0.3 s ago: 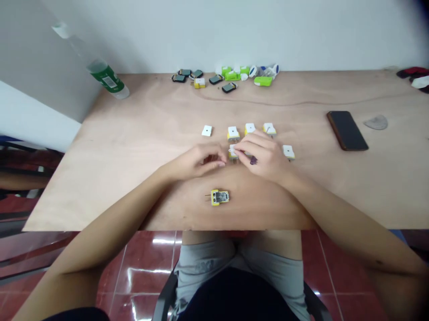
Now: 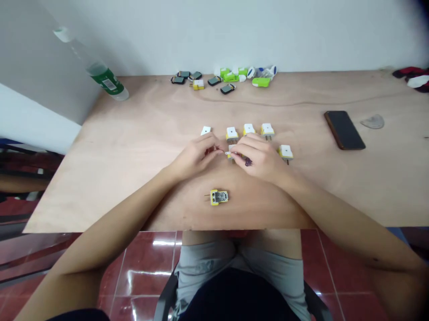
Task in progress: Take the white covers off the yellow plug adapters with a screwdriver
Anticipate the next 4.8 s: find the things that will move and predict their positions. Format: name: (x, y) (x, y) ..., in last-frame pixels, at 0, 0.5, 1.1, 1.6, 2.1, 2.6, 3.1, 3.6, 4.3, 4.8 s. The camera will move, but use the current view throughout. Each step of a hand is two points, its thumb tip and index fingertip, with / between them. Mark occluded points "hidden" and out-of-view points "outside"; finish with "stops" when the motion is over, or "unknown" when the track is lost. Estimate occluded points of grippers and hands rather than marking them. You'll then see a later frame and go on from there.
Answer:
small purple-handled screwdriver: (245, 160) (245, 161) (248, 160) (251, 160) (248, 161) (253, 155) (244, 177) (240, 176) (239, 174) (241, 172)
open yellow plug adapter: (219, 197) (219, 197) (219, 197) (219, 197) (219, 197) (219, 196) (219, 170) (219, 170) (218, 170) (220, 173)
left hand: (221, 150)/(223, 153) (222, 153)/(226, 155) (226, 155)/(229, 155) (231, 158)/(229, 154) (230, 160)/(228, 157) (220, 216)/(222, 199) (221, 179)/(227, 167) (220, 178)/(235, 159) (219, 177)/(229, 163) (222, 181)/(224, 173)
right hand: (235, 153)/(231, 159) (233, 153)/(231, 160) (234, 153)/(230, 156) (234, 153)/(231, 155) (233, 156)/(231, 160) (239, 149)/(237, 153) (229, 171)/(229, 176) (226, 172)/(227, 177) (226, 171)/(226, 177) (227, 172)/(230, 178)

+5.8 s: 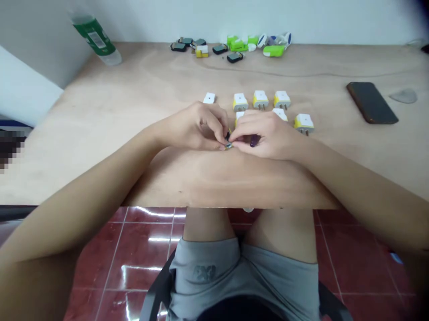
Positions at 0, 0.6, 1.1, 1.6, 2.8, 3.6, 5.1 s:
small purple-handled screwdriver: (252, 140) (274, 126) (255, 63) (250, 82) (249, 86) hidden (245, 103)
right hand: (235, 140)/(234, 147) (246, 125)/(252, 140) outside/(253, 61) (250, 32)/(250, 97) (243, 48)/(251, 100) (236, 84)/(220, 111) (242, 122)/(246, 125)

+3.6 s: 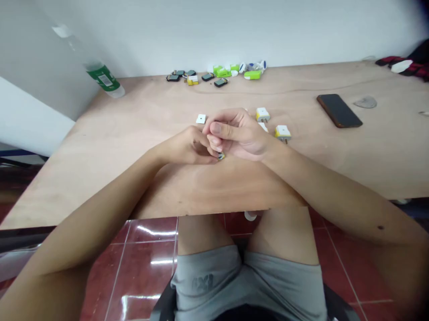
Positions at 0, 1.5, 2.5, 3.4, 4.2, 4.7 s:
right hand: (212, 120)/(206, 135) (227, 139)/(229, 141) (228, 131)/(248, 134) unknown

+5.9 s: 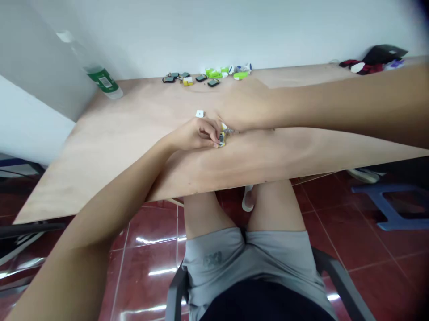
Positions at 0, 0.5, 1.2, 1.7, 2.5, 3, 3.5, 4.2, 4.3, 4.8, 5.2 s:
small purple-handled screwdriver: hidden (234, 109) (234, 108) (244, 108) hidden hidden (239, 110) (238, 116) (238, 117) hidden hidden
left hand: (224, 151)/(219, 148) (224, 150)/(221, 146) (224, 148)/(222, 144) (223, 149)/(220, 143) (230, 155)/(221, 148) stops
right hand: (223, 122)/(231, 123) (223, 115)/(227, 121) (230, 80)/(235, 101) (240, 78)/(242, 101) (236, 88)/(251, 114) (235, 89)/(251, 115) (235, 89)/(236, 117) (238, 102)/(229, 121) (236, 96)/(221, 113) (225, 114)/(222, 123) (228, 106)/(221, 119)

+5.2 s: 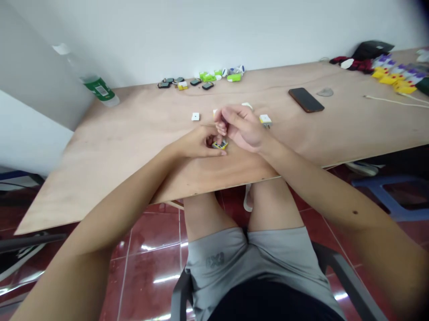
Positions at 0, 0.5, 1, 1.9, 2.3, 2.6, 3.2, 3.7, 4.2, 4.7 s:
left hand: (228, 157)/(218, 147) (228, 157)/(218, 148) (229, 157)/(219, 149) (224, 155)/(220, 148) (224, 156)/(218, 145) (223, 154)/(223, 143) (222, 160)/(220, 145) (221, 158)/(227, 146) (221, 162)/(226, 147) (221, 159)/(225, 149)
right hand: (222, 107)/(216, 120) (228, 103)/(221, 112) (227, 103)/(221, 112) (230, 104)/(220, 114) (227, 109)/(222, 128) (218, 108)/(210, 119) (228, 110)/(224, 129) (225, 102)/(220, 123) (229, 117)/(222, 132) (228, 109)/(226, 132)

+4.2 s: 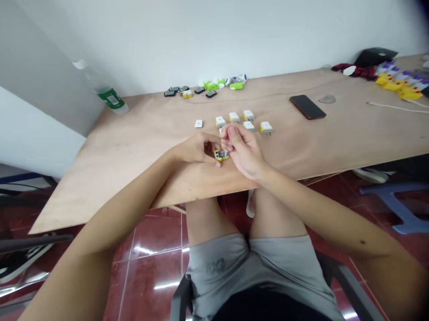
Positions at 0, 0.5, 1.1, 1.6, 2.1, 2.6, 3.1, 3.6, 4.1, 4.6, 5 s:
small purple-handled screwdriver: hidden hidden (229, 140) hidden hidden hidden (224, 129) (228, 147) stops
open yellow plug adapter: (222, 155) (222, 155) (222, 156) (222, 160) (218, 158) (207, 150) (209, 150) (212, 151) stops
white adapter cover: (199, 123) (199, 123) (199, 123) (199, 123) (199, 123) (199, 123) (212, 131) (216, 147) stops
left hand: (222, 168)/(227, 152) (222, 165)/(226, 154) (222, 168)/(223, 156) (220, 176)/(219, 159) (217, 171)/(216, 157) (203, 164)/(207, 150) (206, 164)/(210, 151) (214, 160)/(216, 145) (215, 158)/(215, 148) stops
right hand: (229, 126)/(223, 139) (228, 119)/(226, 139) (230, 127)/(219, 146) (224, 139)/(227, 156) (244, 124)/(240, 147) (204, 123)/(194, 124) (214, 135)/(208, 132) (218, 151)/(213, 151) stops

